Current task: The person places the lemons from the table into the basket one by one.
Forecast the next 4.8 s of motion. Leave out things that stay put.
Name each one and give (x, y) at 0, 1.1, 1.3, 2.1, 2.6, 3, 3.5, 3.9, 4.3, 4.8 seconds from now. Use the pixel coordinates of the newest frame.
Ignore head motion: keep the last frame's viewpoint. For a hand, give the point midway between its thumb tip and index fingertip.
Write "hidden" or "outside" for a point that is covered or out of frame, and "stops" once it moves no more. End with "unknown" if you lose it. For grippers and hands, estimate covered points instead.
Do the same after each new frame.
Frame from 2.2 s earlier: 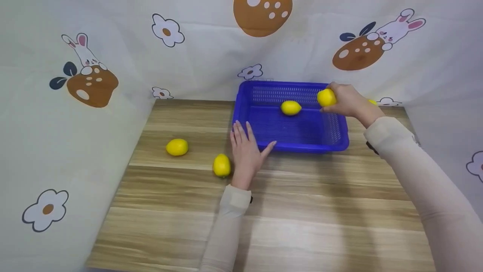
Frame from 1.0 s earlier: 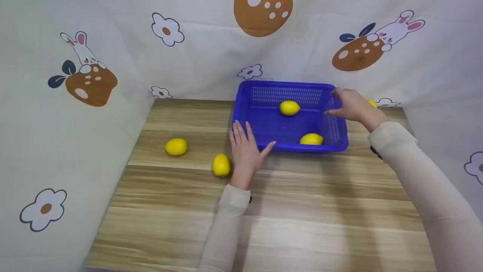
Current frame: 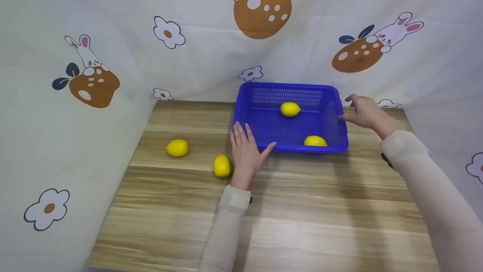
right hand: (340, 111) (352, 115) (355, 116) (360, 117) (364, 115) (364, 115) (365, 115) stops

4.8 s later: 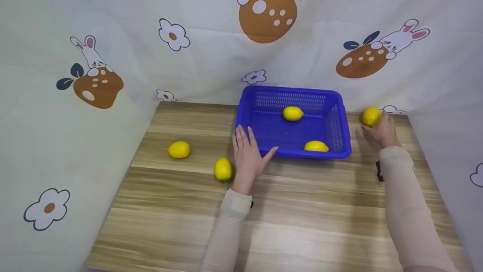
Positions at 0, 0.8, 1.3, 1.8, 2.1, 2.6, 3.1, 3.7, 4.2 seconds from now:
right hand: (372, 121) (372, 118) (369, 118) (368, 117) (369, 117) (372, 118) (366, 119) stops

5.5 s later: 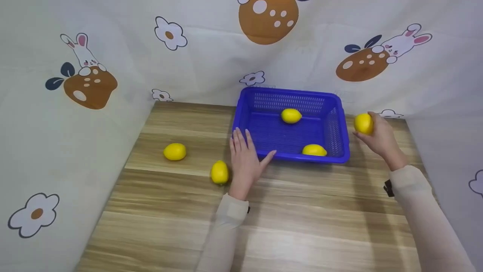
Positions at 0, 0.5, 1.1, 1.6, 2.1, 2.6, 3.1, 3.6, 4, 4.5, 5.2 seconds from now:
yellow lemon: (364, 124) (365, 123) (363, 121) (359, 121) (357, 119) (354, 117) (350, 114) (344, 111) (341, 109) (336, 108) (313, 128)
right hand: (359, 125) (360, 123) (358, 122) (354, 121) (352, 120) (348, 118) (343, 116) (338, 112) (335, 111) (330, 111) (330, 112)

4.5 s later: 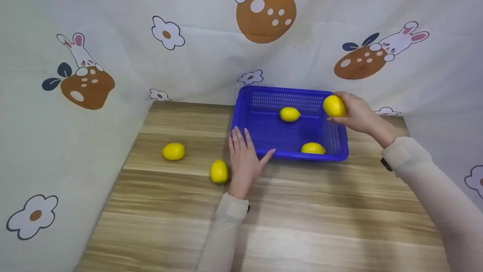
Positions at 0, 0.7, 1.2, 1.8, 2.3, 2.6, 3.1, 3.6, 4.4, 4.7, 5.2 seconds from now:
yellow lemon: (334, 107) (312, 127) stops
right hand: (328, 109) (329, 110) (331, 114) (331, 121) (332, 129) (332, 133) (331, 139) stops

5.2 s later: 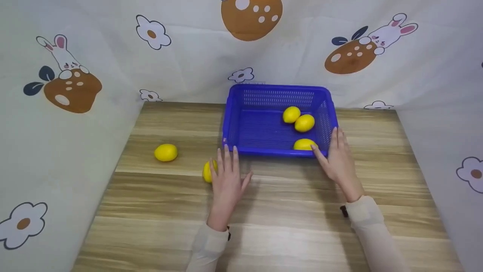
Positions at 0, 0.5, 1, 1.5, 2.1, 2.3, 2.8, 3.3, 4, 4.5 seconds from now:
left hand: (241, 162) (231, 167) (221, 167) (216, 168) (214, 171) stops

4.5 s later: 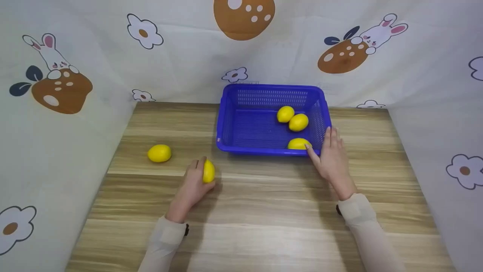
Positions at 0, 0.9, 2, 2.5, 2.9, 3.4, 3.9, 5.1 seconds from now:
yellow lemon: (208, 171) (208, 166) (207, 157) (209, 150) (210, 143) (218, 134) (221, 127) (232, 115)
left hand: (207, 172) (208, 166) (207, 158) (210, 151) (212, 143) (220, 135) (223, 128) (232, 116)

